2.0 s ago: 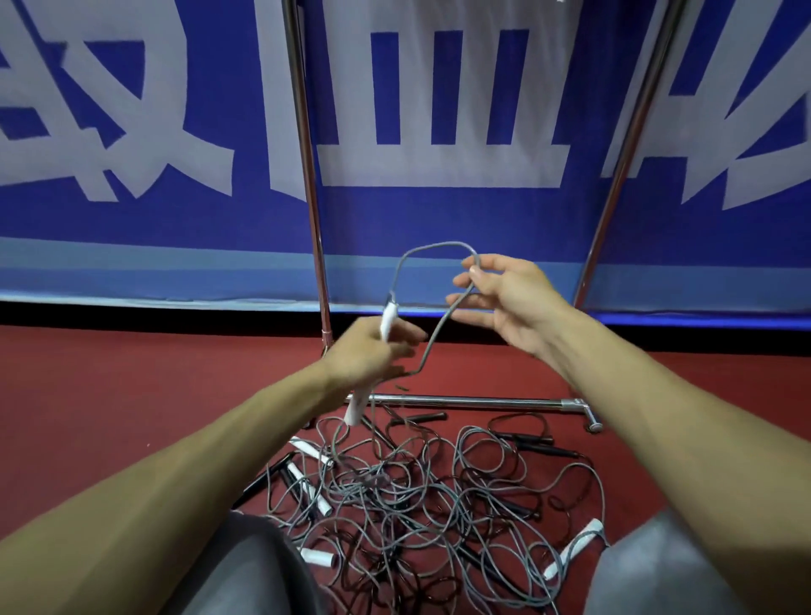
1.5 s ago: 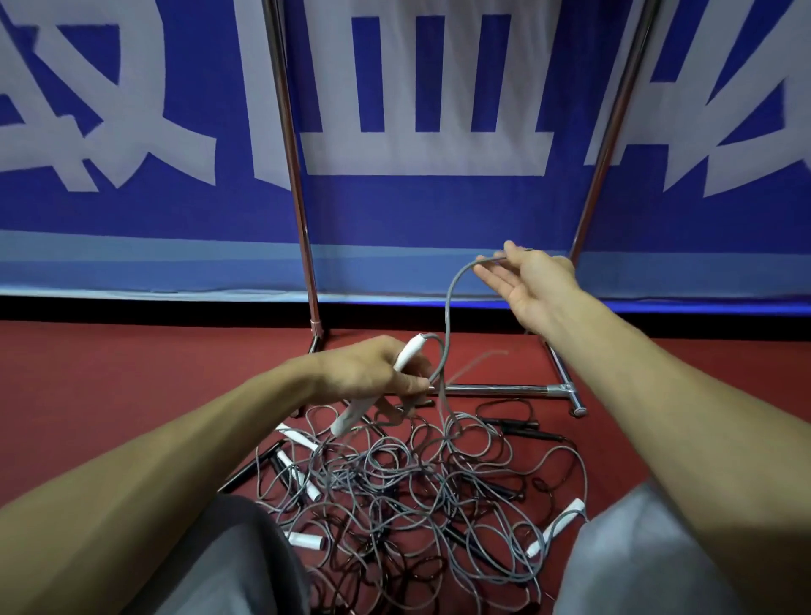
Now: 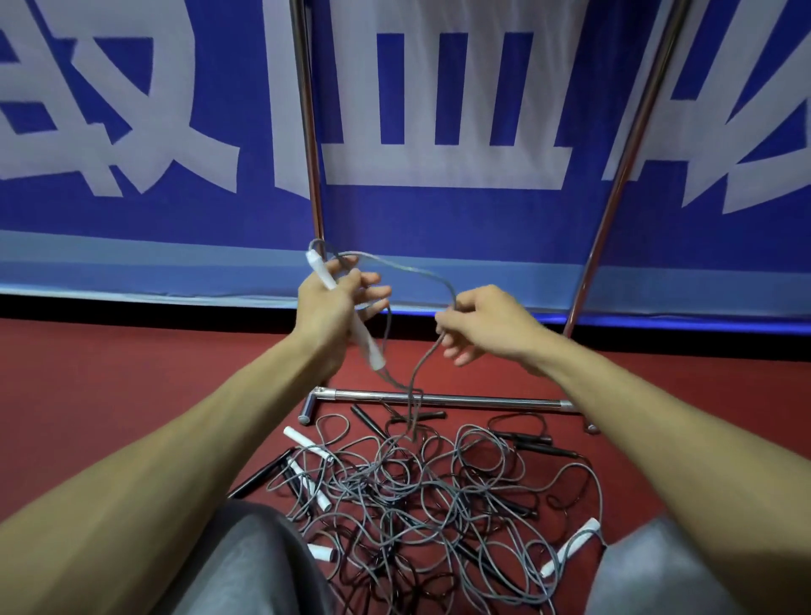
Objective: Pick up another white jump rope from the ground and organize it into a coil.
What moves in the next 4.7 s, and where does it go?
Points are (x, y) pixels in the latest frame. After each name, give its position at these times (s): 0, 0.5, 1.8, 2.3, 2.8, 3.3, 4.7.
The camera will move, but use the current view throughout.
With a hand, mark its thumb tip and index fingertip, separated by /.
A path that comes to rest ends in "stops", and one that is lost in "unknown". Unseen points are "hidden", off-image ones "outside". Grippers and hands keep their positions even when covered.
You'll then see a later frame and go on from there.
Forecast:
white-handled jump rope with gray cord: (355, 317) (400, 357) (370, 334) (423, 404) (409, 354) (370, 317) (425, 352)
left hand: (356, 273)/(360, 264) (428, 356)/(442, 367) (397, 338)/(411, 297) (444, 436)/(444, 445) (442, 306)/(445, 312) (371, 263)/(378, 265) (437, 353)/(408, 351)
right hand: (440, 318)/(440, 334) (540, 223)/(524, 241) (462, 277)/(454, 278) (526, 264)/(526, 264) (477, 347)/(454, 344) (467, 386)/(455, 385) (432, 303)/(428, 364)

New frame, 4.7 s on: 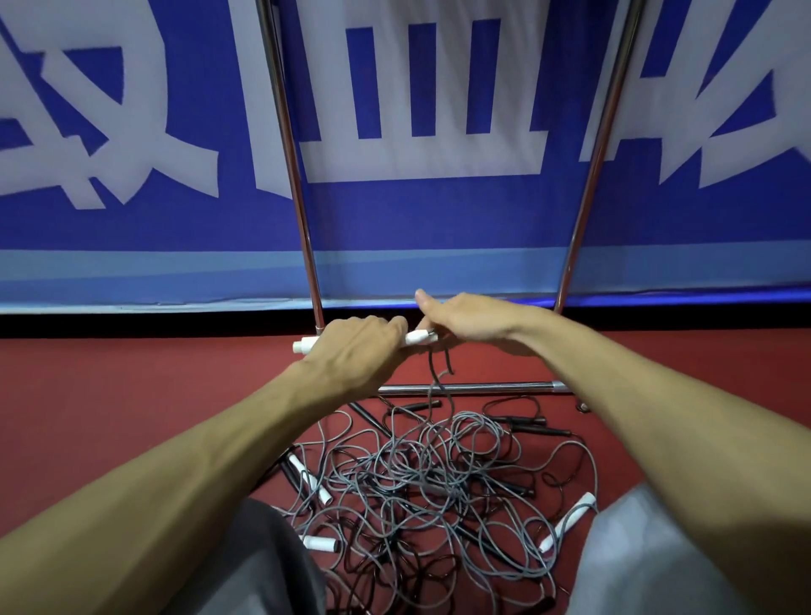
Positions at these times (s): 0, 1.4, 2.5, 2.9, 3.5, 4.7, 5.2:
white-handled jump rope with gray cord: (408, 339) (412, 295) (336, 291) (414, 351) (395, 292) (420, 271) (364, 326)
left hand: (420, 339)/(392, 339) (410, 311)/(394, 329) (355, 297)/(332, 303) (421, 323)/(389, 372) (361, 307)/(394, 298) (390, 321)/(411, 308) (368, 343)/(346, 326)
right hand: (412, 290)/(413, 351) (464, 218)/(457, 266) (424, 378)/(433, 383) (440, 302)/(453, 310) (439, 302)/(431, 329) (460, 263)/(443, 266) (427, 375)/(426, 377)

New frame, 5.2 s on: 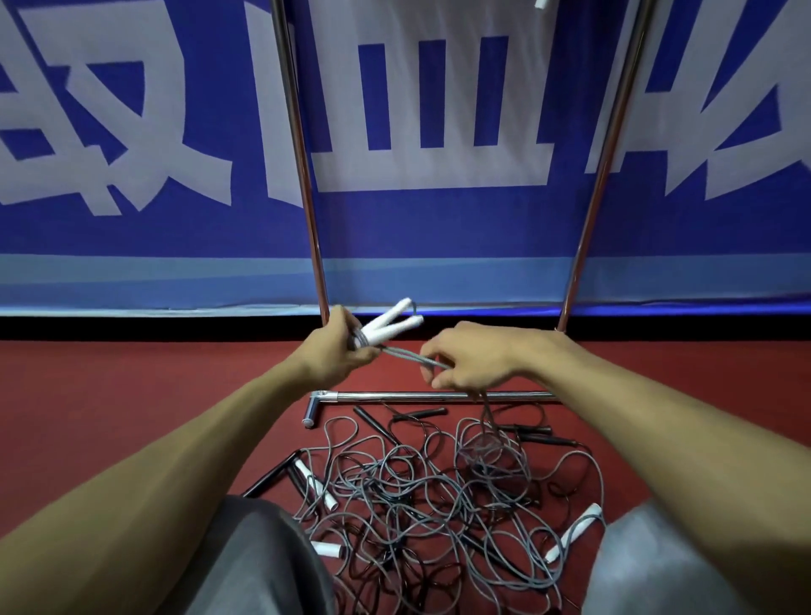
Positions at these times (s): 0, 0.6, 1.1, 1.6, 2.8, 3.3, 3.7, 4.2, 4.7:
white-handled jump rope with gray cord: (374, 332) (450, 362) (458, 360) (407, 287) (460, 331) (403, 285) (396, 303) (436, 374) (447, 331)
left hand: (377, 349)/(356, 333) (441, 379)/(440, 364) (461, 378)/(431, 370) (409, 303)/(424, 302) (461, 351)/(460, 363) (402, 266)/(424, 305) (387, 309)/(402, 303) (414, 393)/(417, 380) (449, 341)/(454, 344)
right hand: (435, 381)/(434, 383) (453, 307)/(461, 332) (455, 308)/(465, 334) (437, 318)/(458, 348) (466, 299)/(479, 315) (434, 306)/(440, 334) (460, 368)/(466, 365) (435, 351)/(424, 347) (461, 328)/(471, 332)

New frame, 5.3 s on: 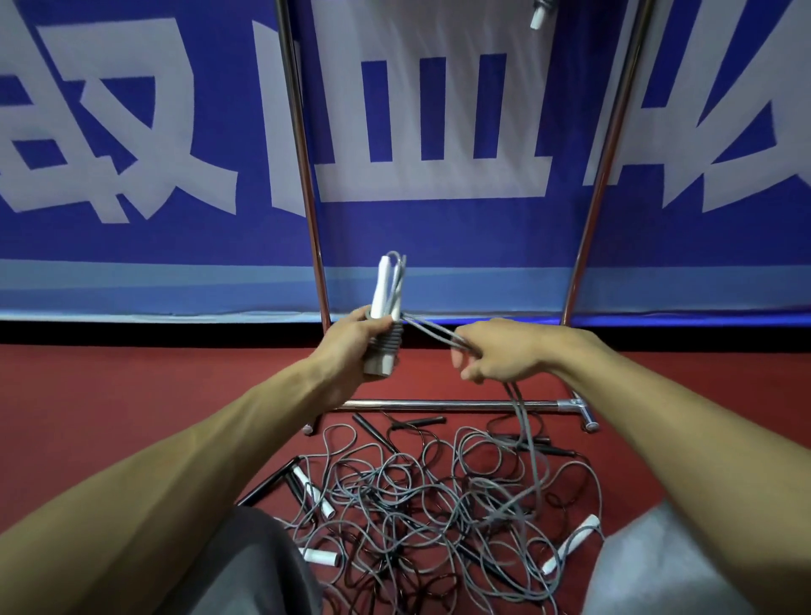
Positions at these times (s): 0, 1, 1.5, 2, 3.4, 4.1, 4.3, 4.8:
white-handled jump rope with gray cord: (387, 317) (437, 356) (390, 313) (413, 329) (440, 380) (406, 324) (405, 328) (391, 357)
left hand: (394, 322)/(396, 311) (445, 357)/(446, 372) (389, 309)/(399, 293) (410, 323)/(434, 332) (441, 402)/(444, 387) (410, 316)/(416, 290) (410, 317)/(414, 310) (391, 378)/(393, 348)
right hand: (461, 372)/(456, 369) (467, 339)/(462, 347) (431, 359)/(452, 378) (420, 382)/(414, 374) (424, 349)/(457, 348) (428, 350)/(440, 365) (439, 359)/(457, 368) (426, 366)/(416, 379)

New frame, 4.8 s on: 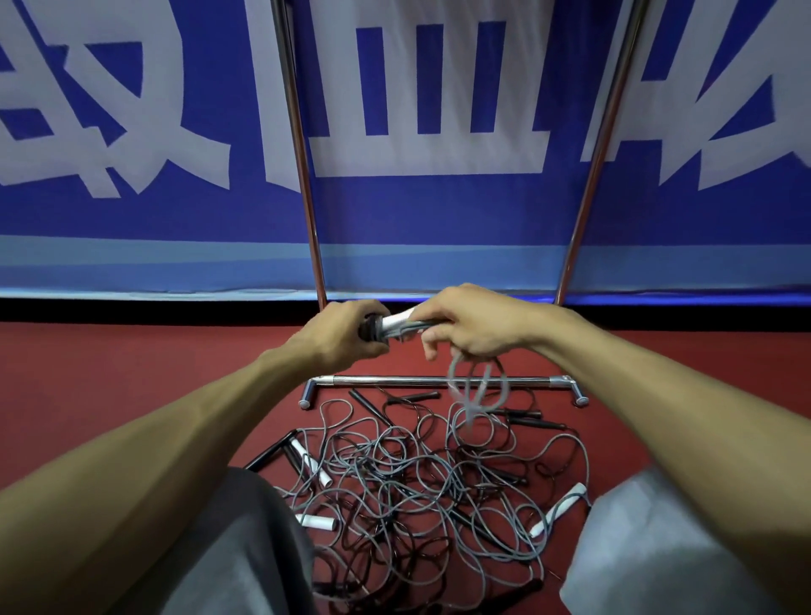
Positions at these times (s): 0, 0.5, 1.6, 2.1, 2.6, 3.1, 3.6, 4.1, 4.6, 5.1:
white-handled jump rope with gray cord: (387, 327) (430, 354) (392, 342) (414, 347) (383, 302) (380, 332) (432, 339) (404, 308) (369, 325) (385, 335)
left hand: (387, 348)/(388, 320) (459, 381)/(449, 366) (403, 366)/(407, 343) (446, 349)/(443, 348) (398, 270)/(404, 251) (390, 352)/(384, 332) (471, 343)/(462, 348) (429, 288)/(433, 265) (400, 289)/(395, 297) (418, 297)/(420, 309)
right hand: (421, 335)/(411, 347) (431, 316)/(458, 316) (407, 341)/(415, 349) (431, 308)/(442, 317) (417, 320)/(420, 323) (402, 333)/(411, 351) (450, 289)/(462, 300) (451, 306)/(443, 323) (430, 283)/(423, 299) (463, 270)/(427, 256)

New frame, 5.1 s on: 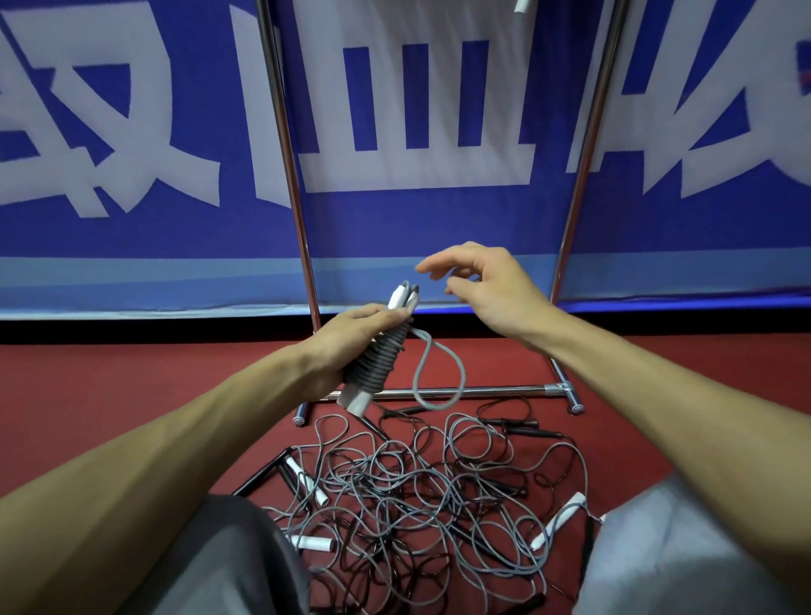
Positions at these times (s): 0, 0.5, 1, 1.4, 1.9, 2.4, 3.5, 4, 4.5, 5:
white-handled jump rope with gray cord: (379, 351) (370, 355) (394, 342) (388, 334) (388, 334) (388, 351) (422, 344) (477, 154) outside outside
left hand: (411, 313)/(413, 324) (401, 318)/(412, 338) (416, 296)/(423, 330) (397, 289)/(416, 315) (411, 282)/(411, 321) (411, 295)/(424, 322) (403, 313)/(437, 293) (490, 19)/(491, 29) outside outside
right hand: (455, 284)/(419, 272) (404, 369)/(389, 339) (424, 239)/(409, 256) (428, 253)/(417, 251) (420, 278)/(421, 266) (421, 292)/(428, 289) (431, 199)/(434, 229) outside outside outside

